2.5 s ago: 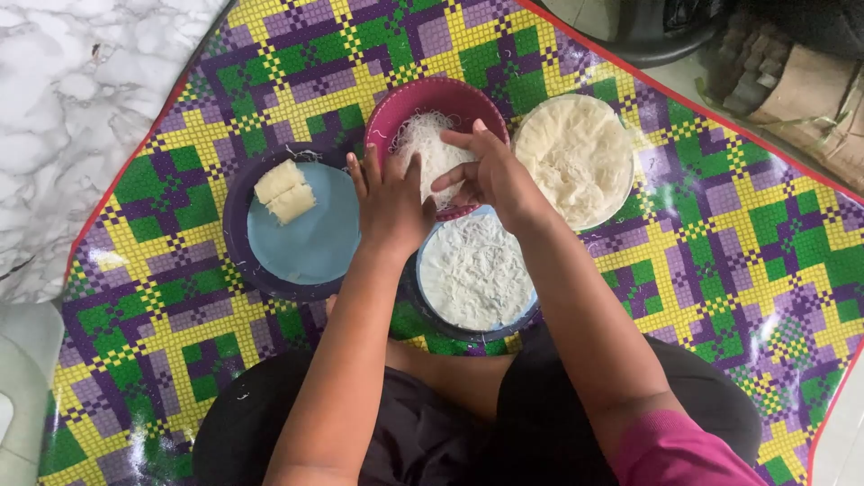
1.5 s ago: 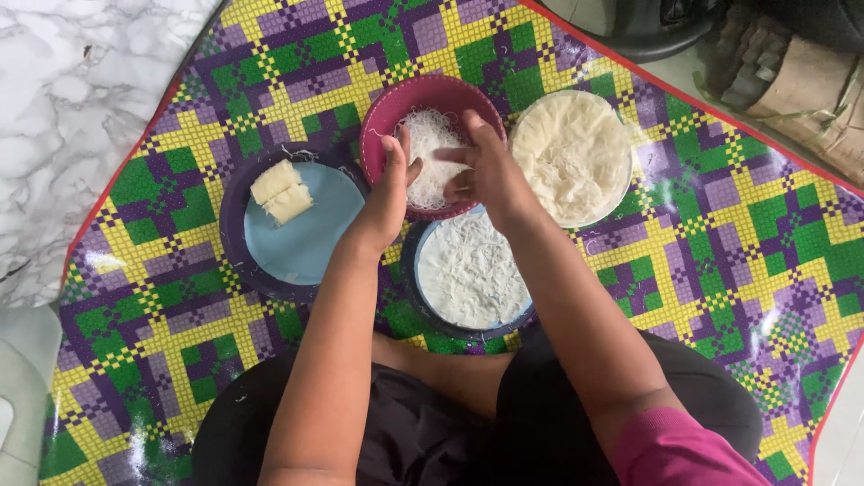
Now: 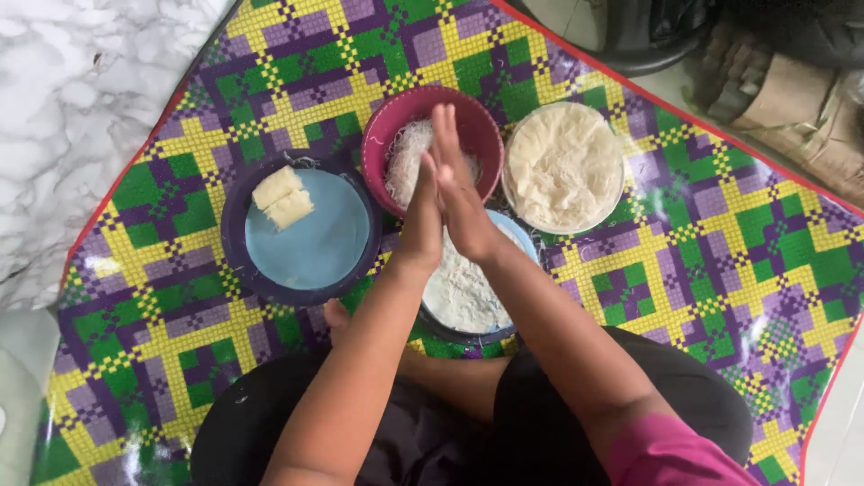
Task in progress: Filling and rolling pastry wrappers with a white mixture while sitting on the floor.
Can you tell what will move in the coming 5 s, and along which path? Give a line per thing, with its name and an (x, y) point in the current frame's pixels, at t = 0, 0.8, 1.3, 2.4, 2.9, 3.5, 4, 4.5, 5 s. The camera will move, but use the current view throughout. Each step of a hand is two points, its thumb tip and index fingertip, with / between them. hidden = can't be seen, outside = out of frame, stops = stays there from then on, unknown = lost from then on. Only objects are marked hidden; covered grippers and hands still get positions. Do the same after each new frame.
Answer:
small white piece of pastry: hidden hidden hidden (489, 285) (465, 238) (438, 171) (434, 176) (457, 177) (520, 303)
left hand: (428, 141)/(440, 121) (458, 338)/(446, 280) (468, 322)/(459, 281) (451, 291)/(447, 279) (422, 243)/(420, 237) (431, 180)/(426, 169) (426, 175)/(428, 175) (455, 181)/(457, 175) (521, 312)/(519, 304)
right hand: (455, 159)/(455, 121) (554, 338)/(555, 286) (519, 302)/(508, 284) (525, 294)/(518, 282) (500, 243)/(497, 232) (448, 173)/(443, 163) (445, 173)/(443, 171) (467, 183)/(466, 174) (527, 311)/(529, 300)

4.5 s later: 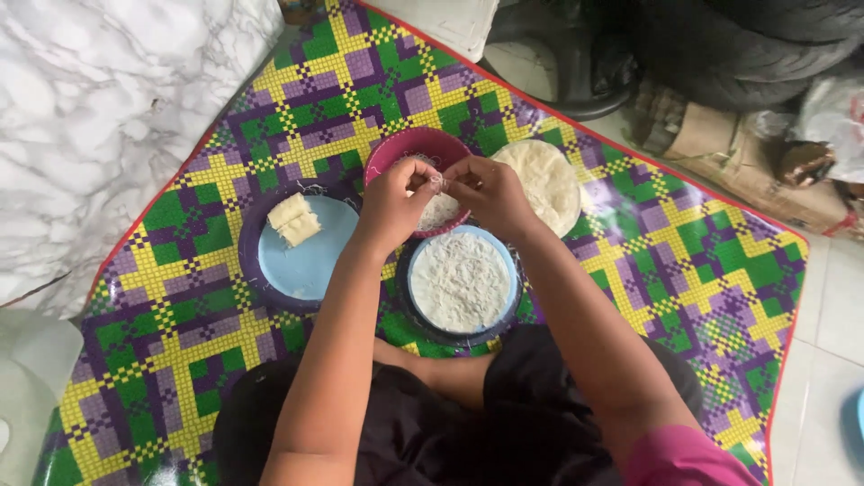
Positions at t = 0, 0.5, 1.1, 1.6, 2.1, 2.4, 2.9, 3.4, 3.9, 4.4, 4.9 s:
small white piece of pastry: (439, 184) (492, 283) (469, 299) (472, 302) (462, 272) (436, 218) (419, 201) (419, 202) (478, 232) (496, 306) (474, 299)
left hand: (438, 183)/(438, 181) (493, 288)/(492, 285) (460, 303)/(463, 296) (463, 312)/(463, 300) (437, 276)/(436, 271) (412, 224)/(409, 221) (408, 215)/(405, 210) (409, 206)/(410, 207) (480, 245)/(479, 239) (492, 314)/(492, 305) (464, 299)/(466, 299)
right hand: (446, 188)/(445, 184) (498, 290)/(499, 282) (483, 300)/(477, 296) (488, 304)/(482, 297) (487, 277)/(484, 268) (461, 219)/(457, 215) (427, 204)/(424, 195) (429, 206)/(426, 202) (471, 240)/(474, 234) (506, 312)/(502, 305) (490, 307)/(486, 297)

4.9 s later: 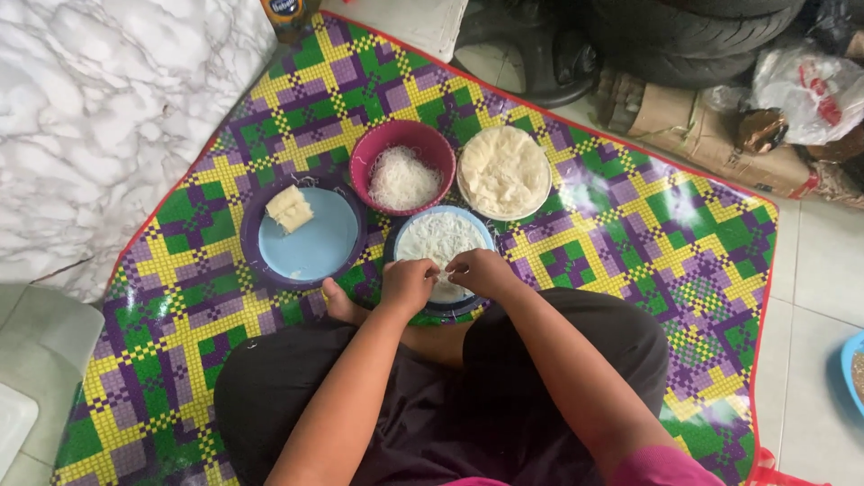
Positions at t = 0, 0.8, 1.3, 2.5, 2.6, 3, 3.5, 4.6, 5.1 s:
small white piece of pastry: (441, 275) (440, 276) (445, 277) (448, 273) (449, 273) (449, 267) (447, 268) (418, 215) (398, 193)
left hand: (433, 277)/(435, 278) (442, 284)/(442, 274) (447, 281)/(444, 278) (447, 279)/(444, 275) (444, 280)/(441, 276) (440, 281)/(439, 276) (436, 278)/(439, 273) (397, 223)/(394, 216) (392, 201)/(387, 194)
right hand: (455, 280)/(451, 273) (453, 281)/(449, 271) (449, 284)/(450, 272) (467, 281)/(442, 261) (464, 280)/(440, 261) (468, 274)/(446, 259) (466, 278)/(447, 258) (434, 215)/(431, 205) (407, 194)/(404, 185)

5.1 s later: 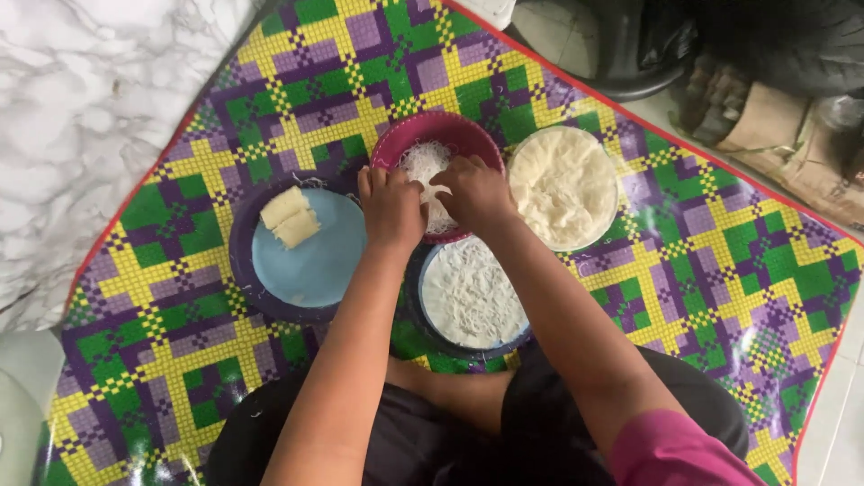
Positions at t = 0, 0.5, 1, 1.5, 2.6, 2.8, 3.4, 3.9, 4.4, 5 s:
small white piece of pastry: (432, 193) (429, 191) (453, 192) (525, 354) (511, 324) (497, 314) (485, 305) (481, 303) (486, 304) (440, 213)
left hand: (423, 202)/(417, 193) (422, 194)/(417, 194) (444, 193)/(445, 190) (523, 357)/(524, 354) (509, 325)/(507, 318) (493, 318)/(491, 310) (465, 318)/(472, 304) (471, 316)/(469, 301) (473, 315)/(471, 302) (420, 220)/(415, 211)
right hand: (443, 197)/(440, 185) (436, 195)/(436, 188) (464, 197)/(464, 190) (537, 360)/(537, 350) (529, 340)/(524, 329) (516, 330)/(508, 322) (498, 320)/(495, 293) (492, 316)/(494, 293) (504, 310)/(503, 299) (469, 214)/(464, 208)

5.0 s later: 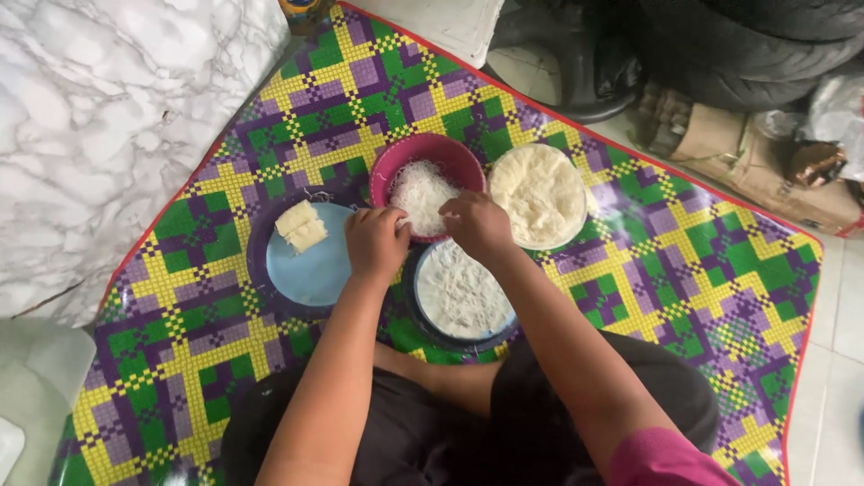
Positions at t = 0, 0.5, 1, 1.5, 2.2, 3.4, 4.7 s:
small white piece of pastry: (425, 220) (417, 212) (416, 205) (457, 221) (497, 325) (477, 315) (469, 311)
left hand: (408, 227)/(403, 219) (408, 217)/(406, 215) (413, 207)/(408, 206) (455, 231)/(454, 225) (497, 335)/(496, 326) (456, 318)/(464, 308) (452, 317)/(456, 305)
right hand: (449, 221)/(446, 215) (428, 213)/(425, 207) (426, 206)/(424, 201) (467, 226)/(466, 218) (502, 331)/(499, 323) (494, 314)/(503, 314) (481, 316)/(492, 309)

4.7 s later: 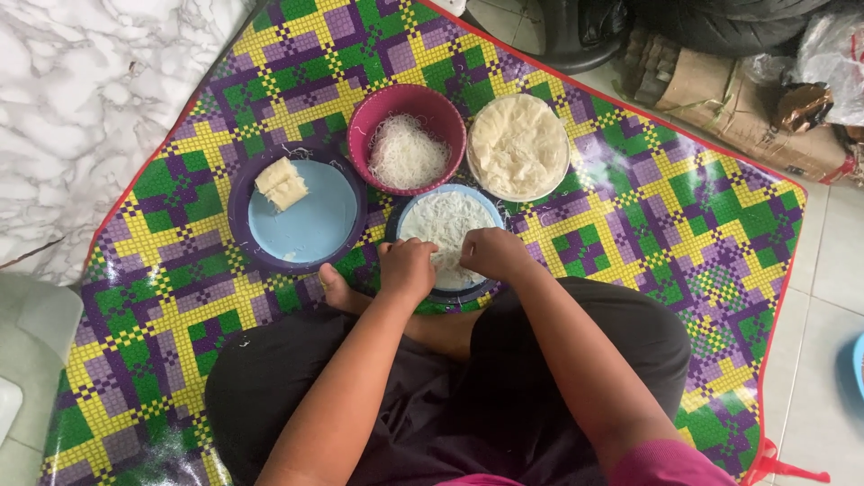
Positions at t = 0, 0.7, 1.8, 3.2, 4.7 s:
small white piece of pastry: (447, 257) (441, 258) (401, 179) (414, 149) (457, 260)
left hand: (429, 262)/(434, 250) (431, 265)/(433, 251) (381, 183)/(380, 177) (403, 154)/(402, 155) (454, 264)/(453, 260)
right hand: (459, 261)/(471, 256) (457, 262)/(456, 257) (421, 179)/(418, 173) (427, 150)/(426, 147) (467, 278)/(460, 262)

